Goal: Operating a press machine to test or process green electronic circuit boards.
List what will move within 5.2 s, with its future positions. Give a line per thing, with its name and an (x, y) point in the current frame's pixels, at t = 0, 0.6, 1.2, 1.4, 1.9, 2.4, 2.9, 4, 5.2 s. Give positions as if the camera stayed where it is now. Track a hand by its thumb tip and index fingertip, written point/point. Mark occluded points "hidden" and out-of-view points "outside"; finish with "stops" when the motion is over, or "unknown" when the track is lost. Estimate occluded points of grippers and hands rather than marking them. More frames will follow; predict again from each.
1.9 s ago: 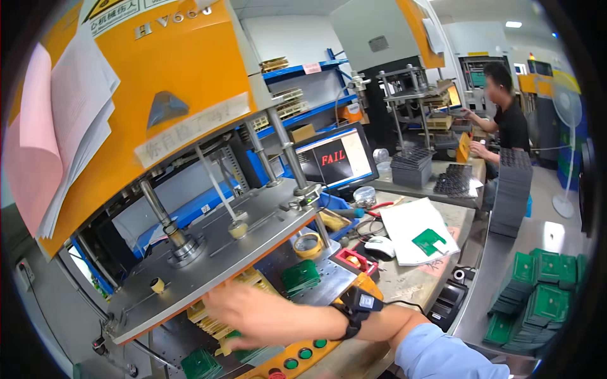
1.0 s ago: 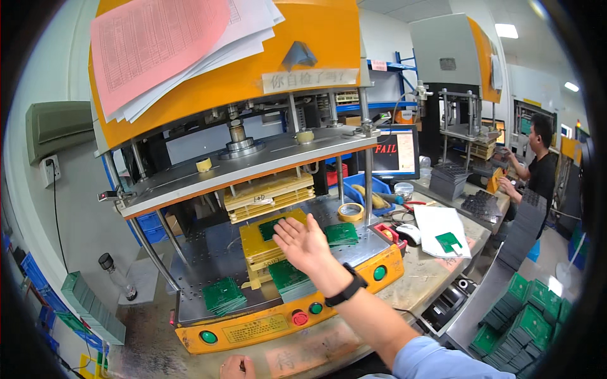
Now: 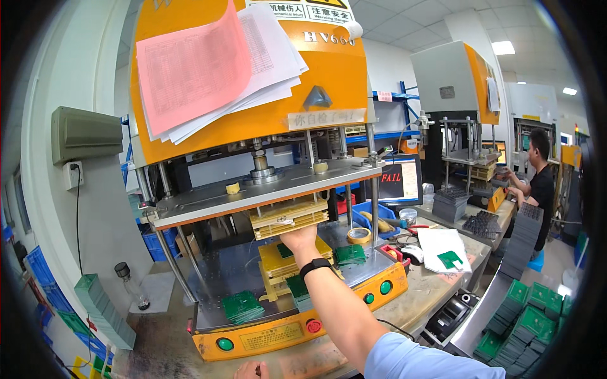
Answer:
green circuit board: (297, 286) (297, 286) (297, 286) (297, 286) (297, 286) (297, 286) (297, 286) (291, 249) (294, 245)
left hand: (263, 365)/(258, 361) (260, 368)/(256, 365) (252, 366)/(242, 360) (247, 367)/(242, 367) (248, 367)/(246, 369) (249, 368)/(246, 370) (286, 273)/(274, 262) (273, 369)/(269, 367) (255, 370)/(246, 368)
right hand: (313, 206)/(296, 197) (323, 243)/(306, 244) (298, 318)/(309, 303) (299, 319)/(304, 300) (298, 319)/(306, 305) (299, 319)/(307, 306) (303, 305)/(298, 283) (291, 264)/(284, 250) (307, 322)/(300, 301)

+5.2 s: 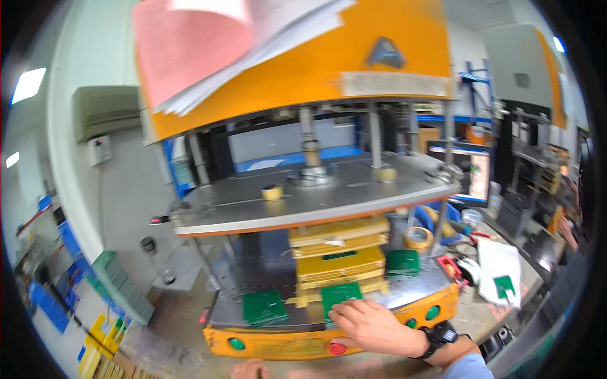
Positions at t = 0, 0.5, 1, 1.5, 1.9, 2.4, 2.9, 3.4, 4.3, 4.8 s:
green circuit board: (339, 255) (339, 255) (339, 255) (339, 255) (332, 239) (271, 303) stops
green circuit board: (341, 298) (341, 298) (341, 298) (341, 298) (343, 300) (346, 246) stops
left hand: (265, 369)/(258, 364) (277, 366)/(272, 365) (279, 366)/(277, 365) (331, 270)/(321, 254) (336, 251)/(326, 219) (276, 334)/(266, 312) (286, 371)/(282, 368) (277, 369)/(273, 367) (263, 364)/(260, 364) (264, 365)/(259, 367)
right hand: (336, 340)/(335, 315) (346, 340)/(342, 311) (346, 339)/(346, 310) (342, 318)/(342, 290) (340, 318)/(339, 288) (340, 263)/(336, 242) (338, 260)/(334, 242) (333, 287)/(330, 254) (326, 332)/(333, 316) (326, 337)/(341, 324)

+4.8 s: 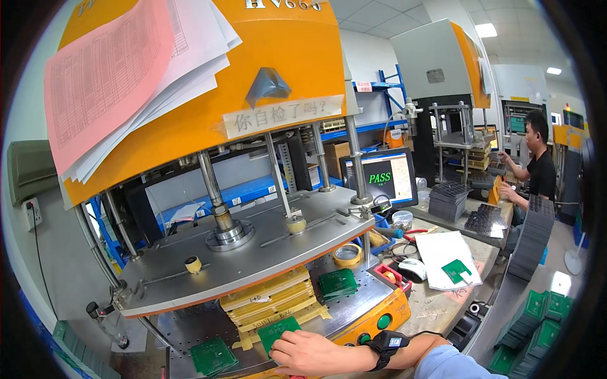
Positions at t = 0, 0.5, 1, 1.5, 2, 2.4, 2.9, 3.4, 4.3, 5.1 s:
green circuit board: (263, 282) (263, 282) (236, 297) (214, 354) (214, 354) (214, 354) (214, 354) (214, 354) (214, 354) hidden
green circuit board: (279, 334) (279, 334) (285, 327) (263, 284) (265, 283) (264, 284) (264, 286) (264, 286) (264, 286) (213, 351)
left hand: outside (255, 325)/(242, 311) (244, 312)/(226, 287) outside outside outside outside (239, 368)/(218, 326) (242, 339)/(221, 307) (224, 367)/(206, 344)
right hand: (279, 374)/(287, 359) (288, 352)/(277, 323) (296, 343)/(283, 316) (267, 298)/(261, 280) (270, 297)/(262, 281) (268, 298)/(261, 281) outside/(276, 359) outside/(278, 361) (285, 361)/(273, 340) (290, 354)/(278, 328)

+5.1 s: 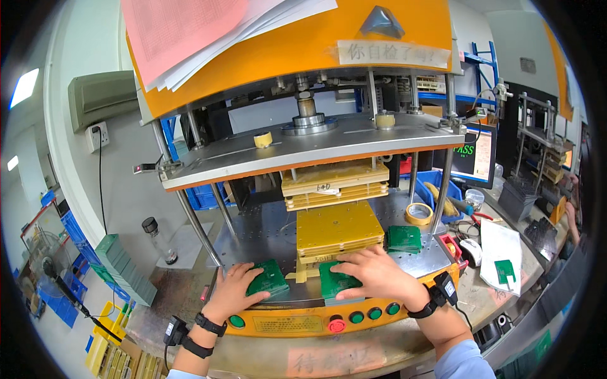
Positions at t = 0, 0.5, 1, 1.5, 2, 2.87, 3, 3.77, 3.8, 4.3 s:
green circuit board: (340, 279) (336, 224) (336, 222) (333, 223) hidden hidden hidden (328, 219) (323, 222) (264, 278)
green circuit board: hidden (338, 276) (338, 276) (338, 276) (338, 276) (338, 276) (338, 276) (341, 277) (344, 275) (341, 223)
left hand: (268, 297)/(258, 271) (292, 360)/(290, 351) (291, 359)/(288, 353) (266, 352)/(261, 349) (262, 347)/(257, 345) (260, 345)/(255, 347) (259, 346)/(254, 347) (327, 235)/(318, 204) (323, 236)/(313, 205) (267, 316)/(257, 299)
right hand: (338, 298)/(336, 269) (337, 244)/(331, 223) (336, 238)/(331, 223) (328, 306)/(328, 282) (328, 314)/(331, 298) (325, 315)/(334, 301) (324, 313)/(329, 297) (341, 297)/(338, 265) (343, 296)/(340, 264) (339, 241)/(334, 220)

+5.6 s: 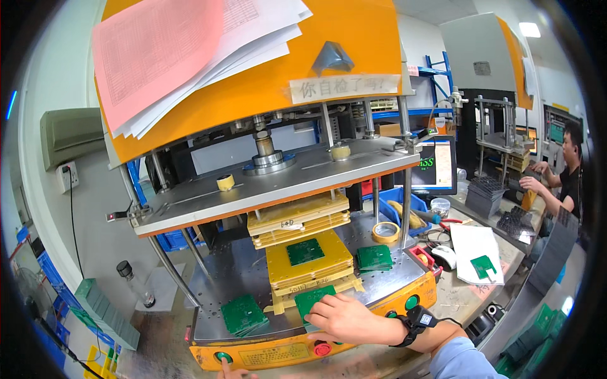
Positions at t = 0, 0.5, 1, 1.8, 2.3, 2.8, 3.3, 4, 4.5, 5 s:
green circuit board: (304, 252) (304, 252) (304, 252) (304, 252) (254, 280) (245, 315) stops
green circuit board: (316, 303) (316, 303) (316, 303) (316, 303) (338, 282) (306, 250) (304, 252) (306, 251) hidden hidden
left hand: (254, 377)/(244, 372) (256, 377)/(253, 377) (255, 376)/(252, 377) (299, 264)/(286, 243) (260, 296)/(244, 272) outside outside/(265, 378) (250, 377)/(239, 374) (258, 376)/(254, 374) (256, 377)/(252, 376)
right hand: (313, 339)/(311, 320) (310, 337)/(312, 322) (309, 336)/(314, 322) (319, 324)/(311, 296) (340, 305)/(331, 280) (307, 268)/(300, 250) (307, 268)/(299, 251) (317, 338)/(314, 318) (316, 338)/(313, 320) (314, 340)/(318, 324)

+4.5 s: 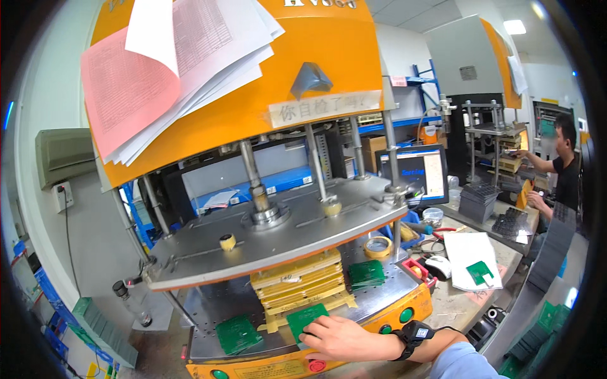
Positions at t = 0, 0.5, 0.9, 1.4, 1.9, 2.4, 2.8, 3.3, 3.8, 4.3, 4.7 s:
green circuit board: hidden hidden hidden (293, 272) (233, 316) (235, 334) stops
green circuit board: (307, 321) (307, 321) (307, 321) (307, 321) (308, 321) (296, 269) (293, 270) (294, 272) (294, 272) hidden hidden
left hand: outside outside outside (294, 282)/(278, 262) (245, 332)/(226, 309) outside outside outside outside outside outside
right hand: (309, 355)/(305, 338) (307, 357)/(310, 342) (308, 356)/(302, 338) (313, 340)/(306, 314) (317, 339)/(310, 311) (299, 284)/(291, 266) (299, 285)/(291, 268) (299, 292)/(288, 268) (310, 346)/(312, 340) (310, 345)/(304, 340) (312, 345)/(307, 339)

